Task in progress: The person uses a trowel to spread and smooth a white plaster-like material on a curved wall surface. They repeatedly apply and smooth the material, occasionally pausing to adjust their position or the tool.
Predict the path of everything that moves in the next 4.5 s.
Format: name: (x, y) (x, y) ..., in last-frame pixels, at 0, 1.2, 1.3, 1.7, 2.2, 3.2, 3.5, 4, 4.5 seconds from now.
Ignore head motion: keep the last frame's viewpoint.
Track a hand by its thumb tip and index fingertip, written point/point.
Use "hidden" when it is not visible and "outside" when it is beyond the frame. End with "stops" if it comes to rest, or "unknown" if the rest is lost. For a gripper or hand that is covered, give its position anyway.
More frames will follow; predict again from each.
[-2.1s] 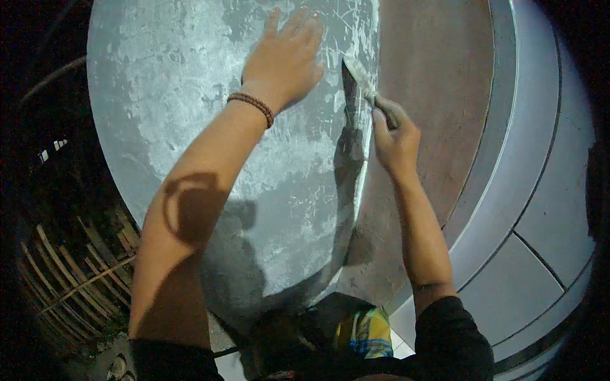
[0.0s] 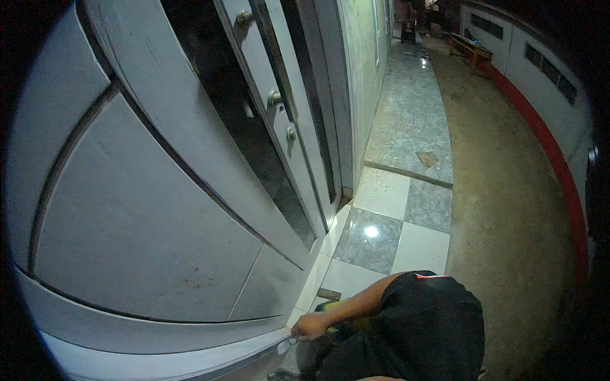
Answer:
plaster-coated metal putty knife with dark handle: (290, 342) (294, 367) (299, 361) (330, 299) (342, 292) (327, 320) outside outside hidden
left hand: outside (268, 375)/(277, 367) (268, 370)/(275, 362) (285, 316)/(296, 312) (298, 308)/(312, 302) (330, 337)/(322, 314) outside/(296, 376) outside unknown
right hand: (300, 342)/(293, 337) (321, 369)/(291, 364) (328, 361)/(297, 355) (355, 299)/(330, 286) (362, 286)/(349, 282) (358, 318)/(319, 306) outside/(266, 380) unknown

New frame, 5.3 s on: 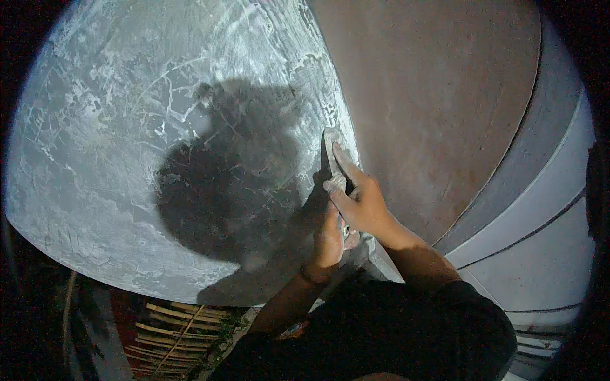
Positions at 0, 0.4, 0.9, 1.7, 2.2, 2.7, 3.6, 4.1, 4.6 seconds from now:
plaster-coated metal putty knife with dark handle: (337, 176) (340, 159) (338, 164) (339, 164) (340, 176) (342, 176) (335, 208) (337, 199) (333, 200)
left hand: (328, 196)/(346, 189) (328, 186)/(345, 178) (327, 183)/(349, 180) (326, 191)/(346, 191) (333, 196)/(350, 199) (336, 196)/(355, 196) (327, 229)/(340, 223) (325, 221)/(340, 217) (320, 218)/(338, 219)
right hand: (330, 183)/(336, 146) (333, 174)/(340, 138) (330, 172)/(336, 131) (332, 180)/(338, 141) (334, 178)/(342, 139) (334, 183)/(338, 143) (326, 216)/(335, 180) (326, 205)/(340, 170) (322, 206)/(335, 174)

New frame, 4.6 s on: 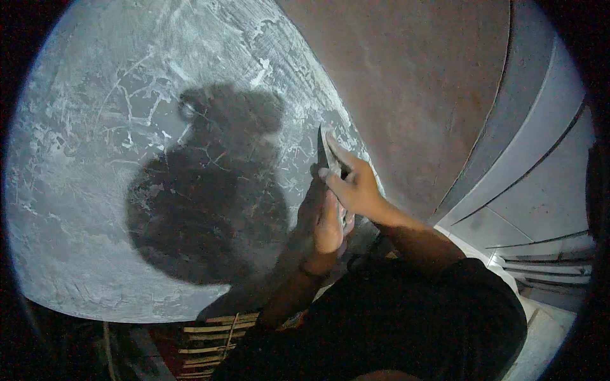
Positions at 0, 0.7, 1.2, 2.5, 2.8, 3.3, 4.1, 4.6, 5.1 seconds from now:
plaster-coated metal putty knife with dark handle: (335, 168) (331, 164) (330, 167) (330, 161) (331, 168) (334, 157) (344, 155) (336, 160) (335, 164)
left hand: (326, 189)/(345, 186) (325, 189)/(340, 179) (322, 191)/(332, 177) (319, 186)/(334, 177) (322, 187)/(335, 179) (327, 184)/(340, 178) (338, 173)/(350, 159) (339, 153)/(357, 151) (346, 151)/(356, 160)
right hand: (324, 176)/(329, 141) (321, 172)/(327, 137) (316, 170)/(325, 133) (317, 165)/(329, 126) (320, 169)/(330, 132) (323, 166)/(331, 132) (349, 179)/(355, 144) (357, 201)/(357, 168) (356, 200)/(352, 172)

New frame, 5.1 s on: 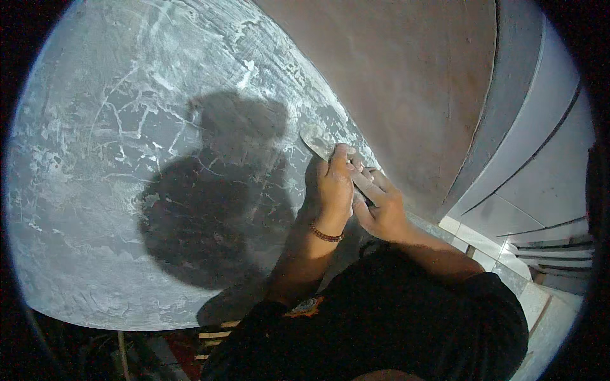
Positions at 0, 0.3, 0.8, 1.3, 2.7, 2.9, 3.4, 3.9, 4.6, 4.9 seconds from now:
plaster-coated metal putty knife with dark handle: (335, 161) (331, 154) (342, 153) (343, 151) (352, 139) (354, 139) (348, 140) (335, 125) (306, 166) (280, 152)
left hand: (344, 146)/(355, 155) (336, 142)/(349, 153) (352, 141)/(358, 150) (356, 136)/(362, 144) (353, 126)/(366, 134) (355, 128)/(367, 135) (358, 136)/(367, 143) (335, 112)/(352, 122) (290, 152)/(314, 140) (269, 132)/(296, 137)
right hand: (358, 196)/(352, 168) (353, 192)/(347, 164) (359, 189)/(354, 164) (368, 180)/(357, 152) (371, 165)/(362, 148) (375, 170)/(367, 152) (372, 171)/(361, 152) (362, 157)/(348, 133) (350, 195)/(330, 171) (326, 186)/(307, 165)

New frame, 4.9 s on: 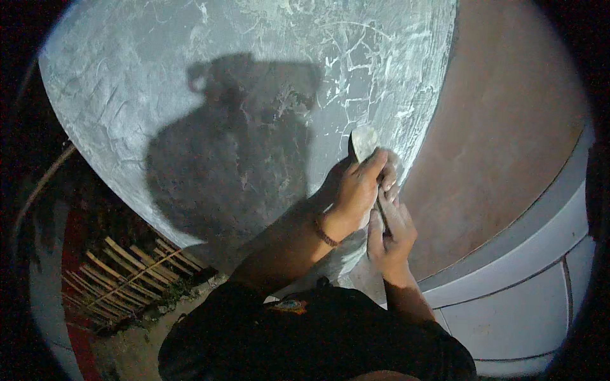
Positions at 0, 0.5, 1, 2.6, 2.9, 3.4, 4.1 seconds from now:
plaster-coated metal putty knife with dark handle: (373, 170) (381, 166) (389, 143) (390, 144) (388, 123) (381, 128) (379, 111)
left hand: (382, 153)/(393, 172) (394, 142)/(399, 161) (398, 129)/(400, 151) (402, 119)/(401, 150) (400, 102)/(401, 136) (395, 95)/(403, 117) (391, 75)/(396, 101)
right hand: (376, 215)/(381, 193) (384, 210)/(389, 186) (391, 199)/(397, 174) (394, 195)/(398, 168) (392, 186)/(396, 159) (387, 181)/(390, 149) (392, 170)/(390, 138)

